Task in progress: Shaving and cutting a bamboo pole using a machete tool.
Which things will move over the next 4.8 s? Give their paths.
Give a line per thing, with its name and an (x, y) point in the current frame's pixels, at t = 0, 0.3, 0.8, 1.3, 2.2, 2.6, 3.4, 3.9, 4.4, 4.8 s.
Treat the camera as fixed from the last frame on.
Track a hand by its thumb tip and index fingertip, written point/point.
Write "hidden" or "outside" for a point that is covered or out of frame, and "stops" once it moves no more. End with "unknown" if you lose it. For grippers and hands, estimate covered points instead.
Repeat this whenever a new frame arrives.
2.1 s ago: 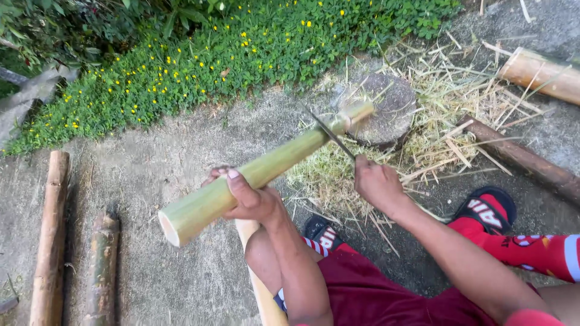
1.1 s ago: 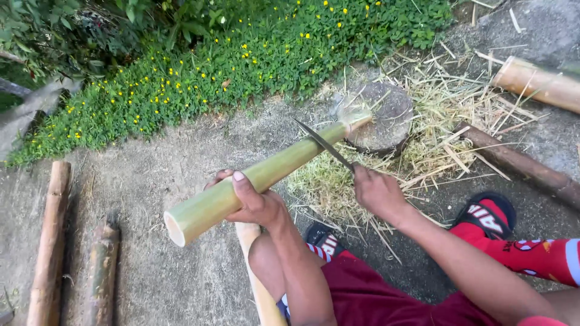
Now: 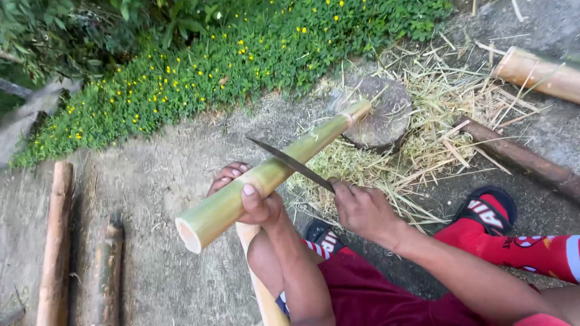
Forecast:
machete with wooden handle: (302, 169) (340, 147) (327, 163) (323, 166) (332, 153) (351, 138) (295, 184) (321, 157) (316, 167) (329, 160)
right hand: (343, 189)/(340, 178) (360, 176)/(358, 170) (355, 178)/(351, 174) (352, 183)/(347, 174) (363, 175)/(356, 168) (375, 168)/(369, 168) (338, 196)/(333, 183) (356, 174)/(355, 171) (351, 186)/(348, 176) (358, 177)/(358, 172)

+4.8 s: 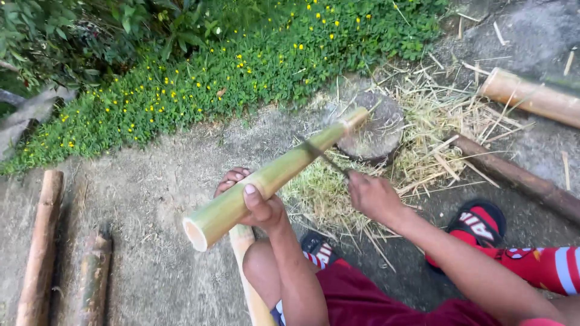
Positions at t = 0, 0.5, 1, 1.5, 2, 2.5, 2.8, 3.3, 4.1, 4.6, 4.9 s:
machete with wooden handle: (328, 160) (321, 165) (324, 157) (301, 183) (320, 169) (325, 157) (372, 135) hidden hidden hidden hidden
left hand: (250, 187)/(229, 184) (251, 188)/(228, 183) (252, 189)/(229, 182) (259, 191)/(237, 181) (260, 190)/(236, 180) (260, 190)/(235, 178) (256, 192)/(230, 180) (235, 194)/(208, 186) (244, 203)/(214, 177) (236, 200)/(199, 180) (240, 199)/(213, 192)
right hand: (357, 178)/(356, 173) (357, 182)/(353, 175) (359, 175)/(355, 171) (343, 195)/(340, 187) (354, 191)/(351, 179) (360, 184)/(355, 175) (393, 171)/(393, 166) (255, 170)/(221, 173) (369, 143)/(358, 126) unknown

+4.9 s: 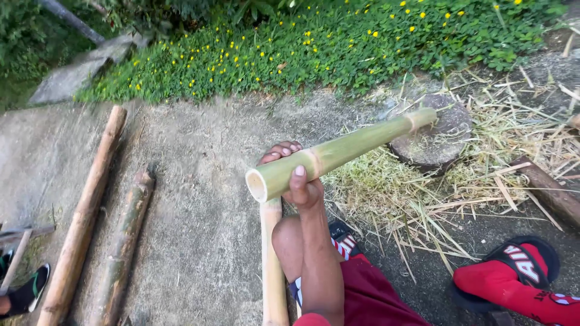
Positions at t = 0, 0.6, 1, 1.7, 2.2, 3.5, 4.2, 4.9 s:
short pale green bamboo tube: (342, 151) (353, 153) (360, 156) (357, 150) (363, 154) (361, 149) (357, 147) (353, 146)
machete with wooden handle: hidden (346, 185) (355, 179) (351, 182) (364, 180) (401, 154) (377, 164) (408, 153)
left hand: (297, 168)/(273, 156) (314, 177)/(288, 163) (327, 175)/(301, 162) (327, 187)/(296, 159) (337, 195)/(304, 160) (314, 172)/(291, 159) (311, 170)/(287, 160) (307, 166)/(273, 155)

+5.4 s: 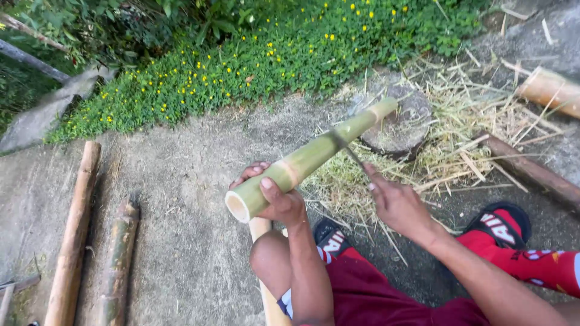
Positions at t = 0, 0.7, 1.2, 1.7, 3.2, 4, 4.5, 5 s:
short pale green bamboo tube: (313, 156) (312, 155) (309, 153) (309, 153) (308, 156) (306, 154) (301, 151) (306, 151)
machete with wooden handle: (353, 156) (330, 173) (336, 166) (352, 154) (373, 143) (349, 154) (367, 140) (367, 147)
left hand: (266, 180)/(236, 182) (262, 185)/(234, 180) (261, 191)/(234, 180) (263, 192)/(235, 183) (252, 199)/(233, 183) (255, 197)/(228, 186) (249, 194)/(229, 183) (255, 191)/(227, 185)
right hand: (375, 192)/(369, 163) (359, 201)/(348, 177) (356, 196)/(348, 169) (367, 189)/(361, 165) (390, 182)/(389, 158) (366, 191)/(362, 169) (381, 171)/(380, 150) (380, 183)/(376, 163)

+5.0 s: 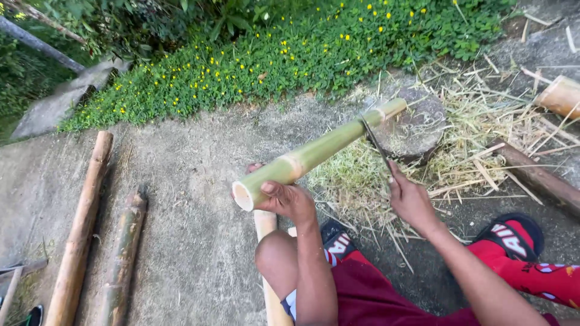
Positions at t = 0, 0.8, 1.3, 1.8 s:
machete with wooden handle: (379, 149) (332, 182) (349, 173) (347, 173)
right hand: (392, 186)/(388, 165) (362, 220)/(355, 191) (375, 209)/(366, 181) (371, 203)/(365, 178)

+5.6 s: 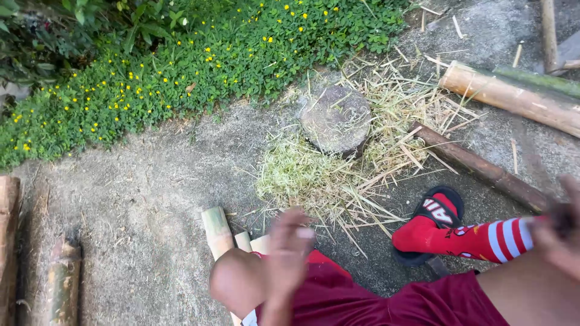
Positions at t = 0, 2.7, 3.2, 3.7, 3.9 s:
machete with wooden handle: (542, 181) (213, 198) (294, 97) (419, 66) (369, 97)
dark green bamboo pole: (540, 82) (290, 96) (295, 119) (295, 110) (320, 122)
left hand: (310, 232)/(298, 212) (124, 199)/(247, 119) (243, 49)/(251, 63) (264, 66)/(262, 74) (320, 120)/(326, 106)

